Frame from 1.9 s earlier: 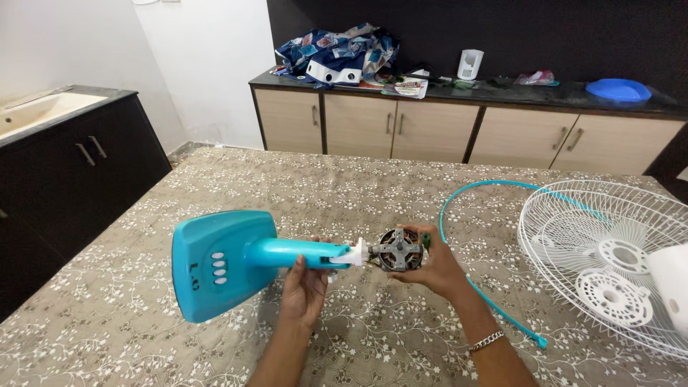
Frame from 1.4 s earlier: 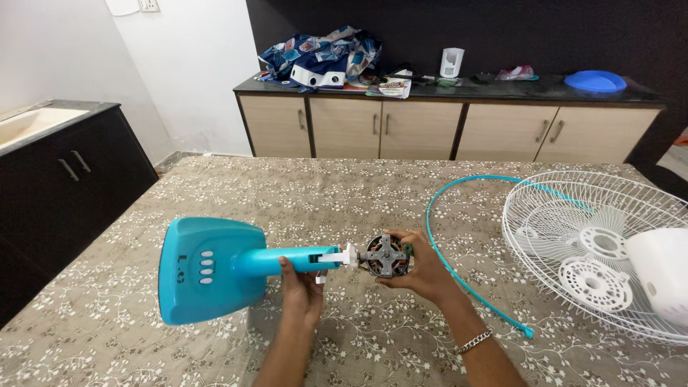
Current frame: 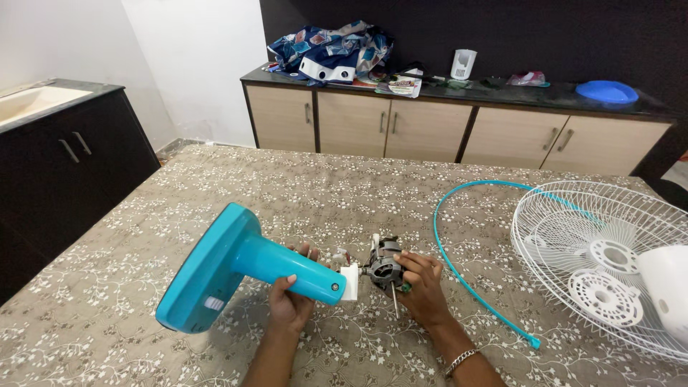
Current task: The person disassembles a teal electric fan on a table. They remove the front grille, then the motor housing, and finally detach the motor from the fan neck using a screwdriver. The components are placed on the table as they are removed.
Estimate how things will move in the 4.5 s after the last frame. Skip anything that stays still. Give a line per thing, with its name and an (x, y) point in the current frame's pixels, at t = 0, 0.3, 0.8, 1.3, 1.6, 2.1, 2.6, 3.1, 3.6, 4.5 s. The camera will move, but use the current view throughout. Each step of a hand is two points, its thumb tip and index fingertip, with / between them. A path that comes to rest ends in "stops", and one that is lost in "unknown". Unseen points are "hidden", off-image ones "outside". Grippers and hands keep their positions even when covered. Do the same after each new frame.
teal fan base with neck: (241, 261) (239, 257) (239, 263) (242, 265) (250, 265) (262, 267) (261, 264) (262, 260) (268, 253) (274, 256)
metal fan motor: (385, 266) (384, 269) (391, 270) (392, 266) (394, 264) (400, 261) (400, 261) (401, 260) (404, 263) (410, 244)
green-handled screwdriver: (404, 287) (403, 288) (415, 273) (419, 267) hidden hidden hidden (434, 266) (446, 252) (440, 262)
left hand: (294, 277)/(292, 247) (291, 272)/(290, 247) (298, 270)/(303, 249) (301, 269)/(304, 247) (307, 275)/(290, 245) (315, 282)/(323, 256) (317, 274)/(313, 253) (318, 267)/(315, 254) (327, 277)/(320, 253) (334, 255)/(331, 244)
right hand: (387, 286)/(402, 276) (382, 290)/(400, 276) (383, 295)/(403, 262) (383, 291)/(406, 248) (389, 290)/(407, 259) (399, 288)/(413, 260) (396, 286)/(414, 256) (413, 280)/(420, 248) (444, 249)/(437, 252) (427, 265)/(429, 250)

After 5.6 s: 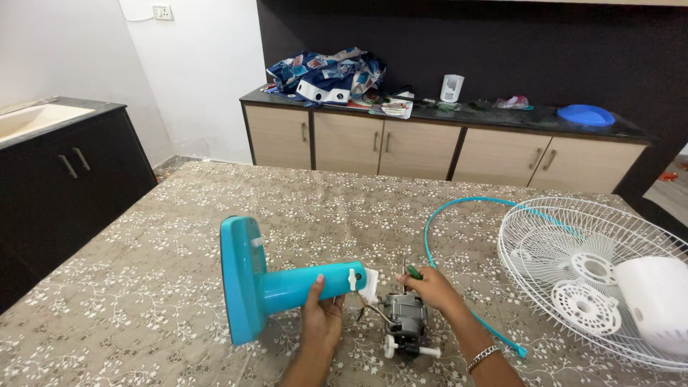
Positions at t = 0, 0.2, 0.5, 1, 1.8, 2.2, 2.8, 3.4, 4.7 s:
green-handled screwdriver: (413, 273) (414, 268) (353, 284) (356, 294) (355, 291) (349, 293) (353, 298) (355, 291) (359, 276)
right hand: (399, 274)/(411, 288) (393, 272)/(415, 279) (341, 290)/(365, 276) (361, 289)/(350, 278) (359, 287)/(353, 279) (342, 292)/(359, 275) (363, 293)/(347, 275) (361, 292)/(353, 275) (353, 280)/(362, 258)

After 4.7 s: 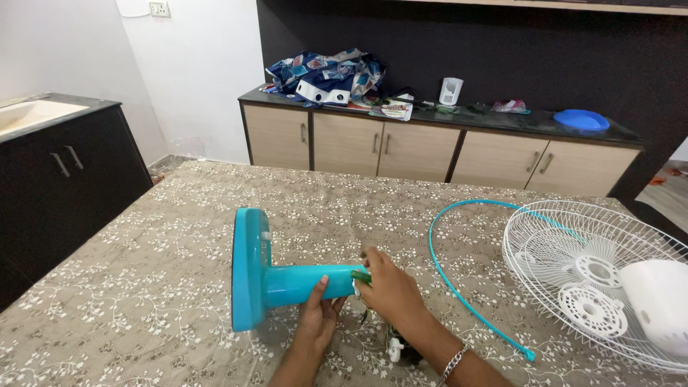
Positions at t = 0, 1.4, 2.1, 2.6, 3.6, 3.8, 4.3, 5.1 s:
teal fan base with neck: (268, 283) (262, 287) (266, 302) (267, 307) (270, 297) (270, 296) (264, 299) (264, 294)
green-handled screwdriver: (361, 277) (495, 292) (390, 284) (390, 286) (393, 285) (387, 288) (371, 282) hidden
small white wing knob: (357, 287) hidden (519, 318) stops
left hand: (324, 280)/(321, 274) (334, 284)/(330, 276) (350, 288)/(343, 278) (349, 291)/(345, 281) (354, 288)/(350, 278) (352, 288)/(348, 278) (342, 287)/(345, 278) (340, 287)/(341, 278)
right hand: (354, 282)/(364, 260) (487, 288)/(489, 283) (378, 287)/(380, 282) (377, 288)/(381, 280) (378, 288)/(382, 279) (373, 291)/(377, 277) (370, 291)/(369, 270) (372, 298)/(366, 284)

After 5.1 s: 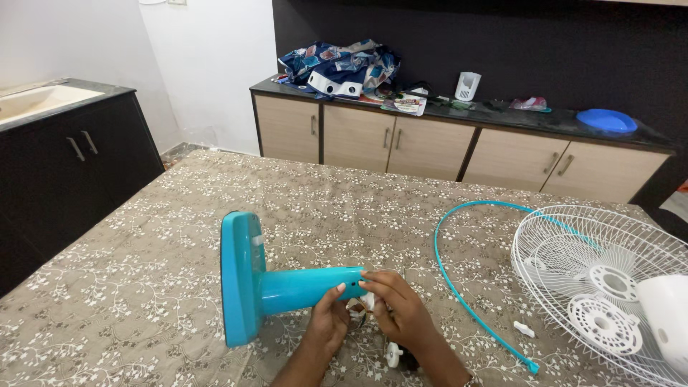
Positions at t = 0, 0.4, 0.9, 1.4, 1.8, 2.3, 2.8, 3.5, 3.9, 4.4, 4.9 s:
green-handled screwdriver: hidden hidden hidden (374, 291) (376, 290) (379, 289) (380, 288) (381, 287) (377, 286) (380, 285) (386, 281)
left hand: (340, 286)/(342, 276) (340, 288)/(339, 278) (342, 288)/(343, 278) (341, 286)/(343, 276) (342, 286)/(346, 277) (343, 288)/(348, 277) (344, 291)/(347, 275) (345, 289)/(351, 276) (347, 291)/(342, 262) stops
right hand: (371, 299)/(365, 285) (370, 304)/(363, 291) (364, 309)/(363, 294) (368, 307)/(366, 294) (368, 305)/(368, 289) (373, 295)/(374, 278) (381, 292)/(380, 280) (373, 294)/(372, 275) (370, 296)/(374, 270) (376, 294)/(376, 274) (384, 288)/(386, 269)

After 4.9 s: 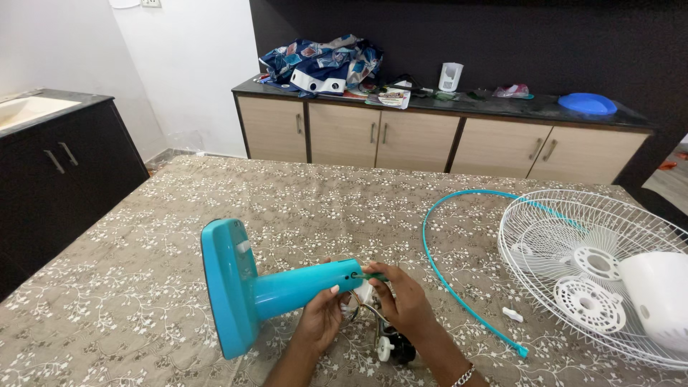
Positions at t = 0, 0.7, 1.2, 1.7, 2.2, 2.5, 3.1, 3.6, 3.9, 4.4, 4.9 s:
teal fan base with neck: (256, 296) (257, 295) (260, 295) (255, 301) (249, 300) (247, 301) stops
green-handled screwdriver: (374, 276) (372, 277) (391, 268) (392, 266) (377, 285) (372, 287) (368, 283) (365, 282) (365, 282) (367, 287) (361, 281)
left hand: (336, 287)/(330, 260) (338, 287)/(332, 262) (348, 286)/(342, 276) (341, 288)/(342, 286) (334, 291)/(333, 298) (333, 290)/(332, 297) (339, 291)/(338, 295) stops
right hand: (372, 283)/(373, 264) (366, 285)/(366, 267) (401, 258)/(399, 244) (380, 261)/(374, 260) (356, 292)/(361, 284) (352, 291)/(356, 282) (353, 288)/(362, 283) (352, 288)/(363, 282) (352, 285)/(363, 283) (351, 291)/(358, 282) (346, 292)/(358, 280)

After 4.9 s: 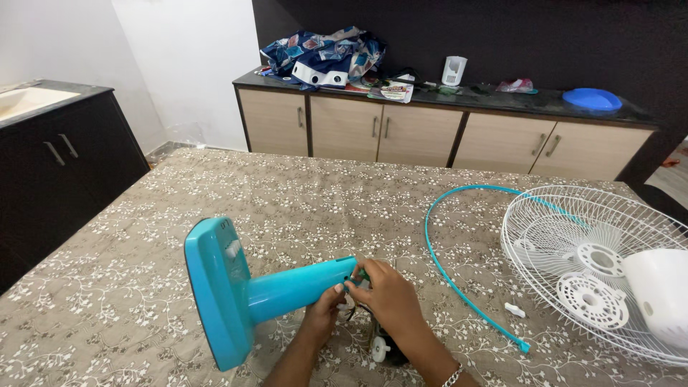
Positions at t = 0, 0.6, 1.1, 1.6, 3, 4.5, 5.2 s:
teal fan base with neck: (248, 299) (252, 297) (260, 284) (267, 271) stops
green-handled screwdriver: (362, 275) (363, 274) (363, 273) (369, 279) (355, 290) stops
left hand: (337, 285)/(341, 290) (343, 285)/(342, 281) (340, 273)/(338, 283) (334, 297)/(339, 295) (335, 284)/(325, 268) (333, 281)/(329, 263) (333, 279)/(320, 253)
right hand: (348, 286)/(359, 274) (353, 280)/(362, 266) (350, 274)/(356, 267) (351, 275)/(358, 269) (343, 296)/(346, 285) (340, 291)/(341, 282) (341, 292)/(340, 283)

